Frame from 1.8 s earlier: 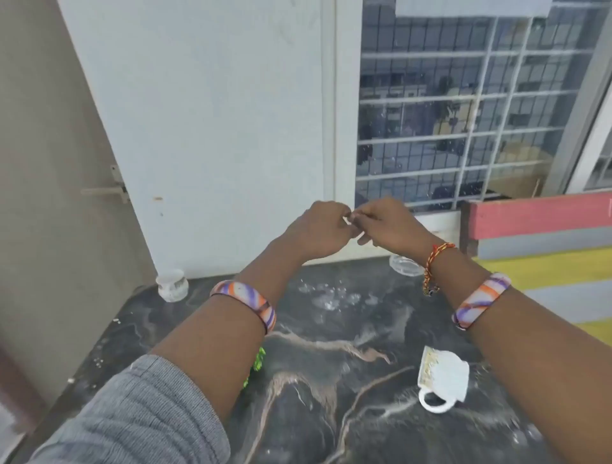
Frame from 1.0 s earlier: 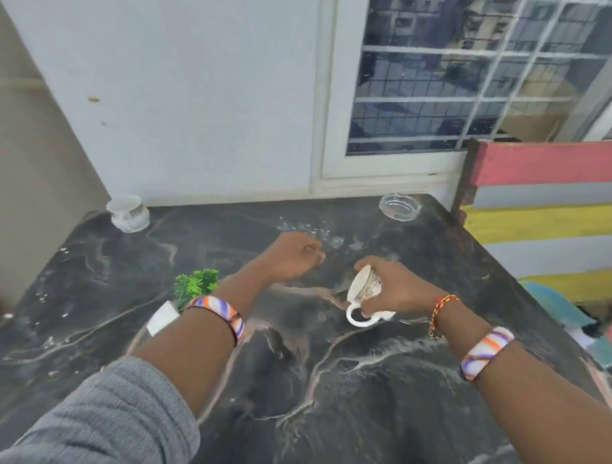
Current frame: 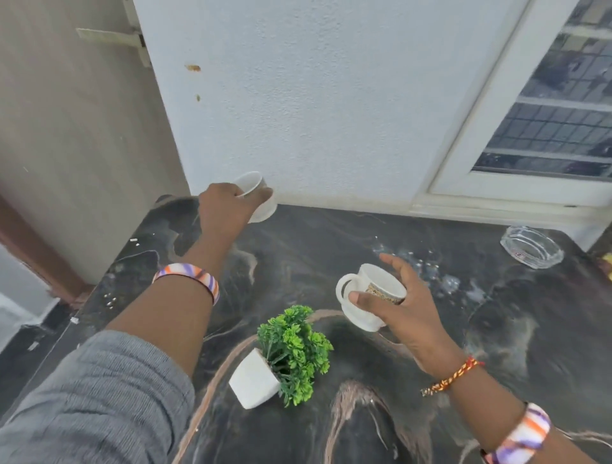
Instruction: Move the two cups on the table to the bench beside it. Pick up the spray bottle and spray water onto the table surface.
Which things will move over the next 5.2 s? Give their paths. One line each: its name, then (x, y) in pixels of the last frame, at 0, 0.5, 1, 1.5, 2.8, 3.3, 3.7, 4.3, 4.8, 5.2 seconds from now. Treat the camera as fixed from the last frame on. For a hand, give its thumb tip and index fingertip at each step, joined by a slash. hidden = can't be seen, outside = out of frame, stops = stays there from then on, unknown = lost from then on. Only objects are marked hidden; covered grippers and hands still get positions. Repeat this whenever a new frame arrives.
white patterned cup: (373, 296) (611, 371) outside outside outside outside stops
white patterned cup: (254, 197) (533, 277) outside outside outside outside stops
left hand: (269, 186)/(247, 213) (568, 294)/(554, 245) outside outside outside outside outside outside outside outside
right hand: (349, 296)/(374, 253) (556, 373)/(570, 321) outside outside outside outside outside outside outside outside

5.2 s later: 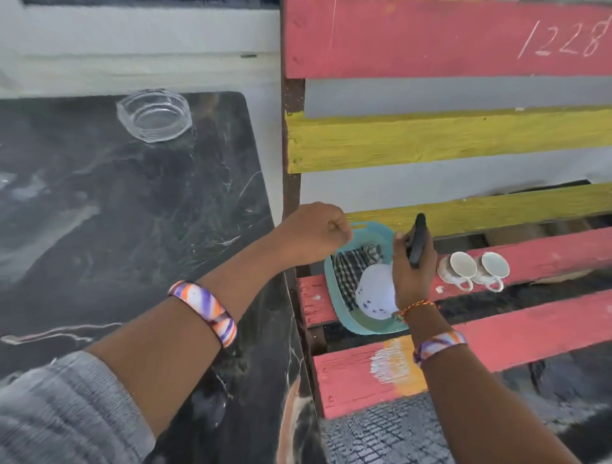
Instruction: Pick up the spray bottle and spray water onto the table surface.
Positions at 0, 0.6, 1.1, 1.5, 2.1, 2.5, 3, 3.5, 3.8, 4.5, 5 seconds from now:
small green plant in white pot: hidden hidden hidden outside outside outside outside (563, 298) (554, 335) (514, 346) (523, 346)
clear glass ashtray: (154, 115) (154, 115) (154, 115) (154, 115) (131, 113) outside (123, 151) outside (578, 329) (528, 338) (531, 342)
white spray bottle with black trigger: (385, 282) (376, 297) (372, 299) stops
left hand: (350, 229)/(351, 231) (370, 260)/(367, 257) (332, 299)/(334, 294) (102, 217)/(109, 209) outside outside outside (594, 289)/(579, 215) (563, 331)/(556, 296) (508, 347)/(514, 327) (507, 368)/(517, 324)
right hand: (398, 232)/(409, 220) (377, 308)/(419, 267) (373, 293)/(429, 247) (145, 204)/(166, 134) (133, 142)/(139, 132) outside (153, 203)/(139, 189) (610, 337)/(598, 309) (575, 358)/(567, 350) (520, 361)/(514, 354) (541, 383)/(544, 359)

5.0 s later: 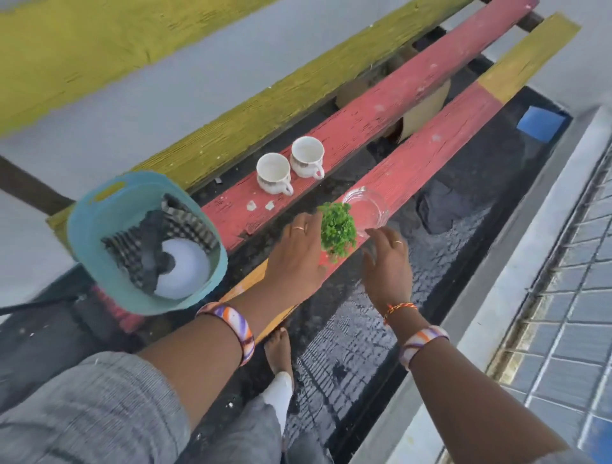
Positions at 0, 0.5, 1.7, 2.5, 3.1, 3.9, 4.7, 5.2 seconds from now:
white spray bottle with black trigger: (174, 265) hidden outside outside hidden hidden hidden hidden
left hand: (326, 263)/(321, 211) (138, 247)/(156, 237) unknown
right hand: (370, 253)/(368, 227) (208, 310)/(213, 259) unknown

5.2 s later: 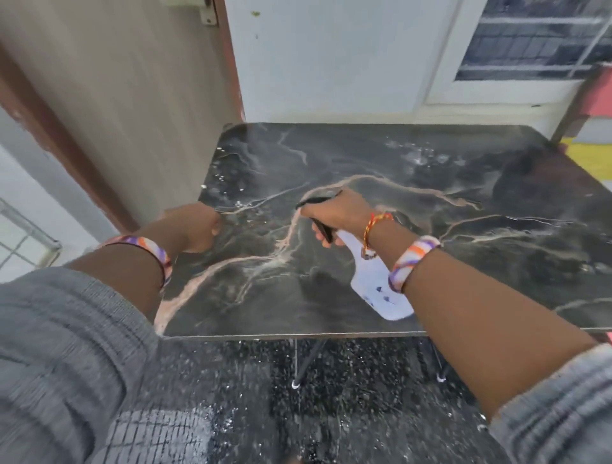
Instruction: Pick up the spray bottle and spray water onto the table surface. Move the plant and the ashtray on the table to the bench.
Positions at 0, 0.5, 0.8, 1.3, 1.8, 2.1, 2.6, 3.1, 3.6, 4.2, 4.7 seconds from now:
white spray bottle with black trigger: (375, 274) (426, 226) (562, 236) outside outside outside outside outside outside stops
checkered cloth: outside outside outside outside outside outside outside outside (609, 258) outside outside
left hand: (205, 235)/(214, 231) (265, 190)/(273, 194) (391, 180)/(393, 186) (608, 190)/(606, 199) outside outside outside (597, 246)/outside (602, 259)/(589, 262) outside outside
right hand: (302, 214)/(313, 223) (378, 154)/(383, 167) (509, 158)/(518, 170) outside outside outside outside outside outside outside outside

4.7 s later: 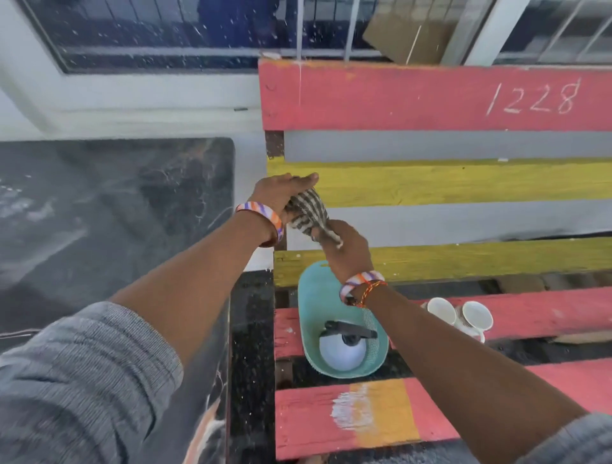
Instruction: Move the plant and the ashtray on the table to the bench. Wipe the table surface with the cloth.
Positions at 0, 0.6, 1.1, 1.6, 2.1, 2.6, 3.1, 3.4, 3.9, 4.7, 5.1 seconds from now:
checkered cloth: (310, 212) (212, 151) (64, 183) (149, 281) (180, 248) (203, 175) (82, 174) (108, 172) (206, 199) (7, 183) outside
left hand: (321, 173)/(303, 179) (199, 144)/(181, 156) (13, 128)/(32, 121) (88, 220)/(91, 228) (91, 205)/(95, 216) (95, 200)/(99, 211) (99, 208)/(99, 216) (95, 207)/(85, 220) (94, 209)/(89, 224) outside outside
right hand: (312, 230)/(316, 224) (285, 60)/(265, 61) (176, 126)/(176, 134) (199, 203)/(224, 210) (162, 218)/(199, 197) (191, 152)/(210, 138) (58, 164)/(58, 146) (93, 157)/(94, 142) (208, 177)/(227, 162) outside outside

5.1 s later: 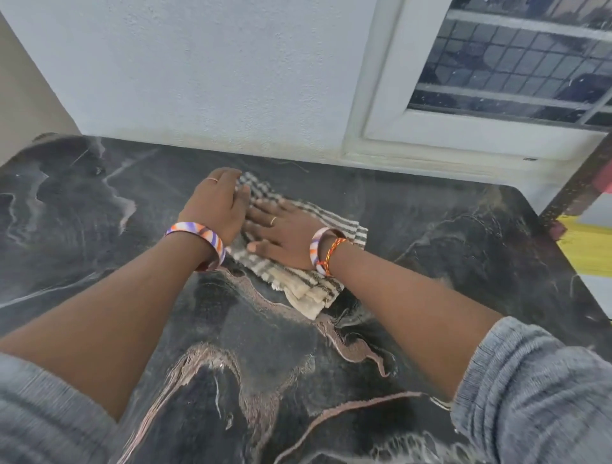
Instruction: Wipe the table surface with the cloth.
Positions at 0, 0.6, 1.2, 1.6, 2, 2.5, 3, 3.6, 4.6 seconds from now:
checkered cloth: (295, 247) (436, 321) (611, 446) outside outside outside (370, 351) (288, 292) outside
left hand: (242, 185)/(237, 172) (429, 314)/(399, 257) outside/(580, 368) outside outside (555, 461)/(509, 381) (381, 273)/(358, 236) (259, 242)/(234, 213) outside
right hand: (248, 242)/(235, 216) (436, 324)/(403, 286) outside/(586, 384) outside outside outside (330, 336)/(362, 295) (260, 292)/(260, 258) outside

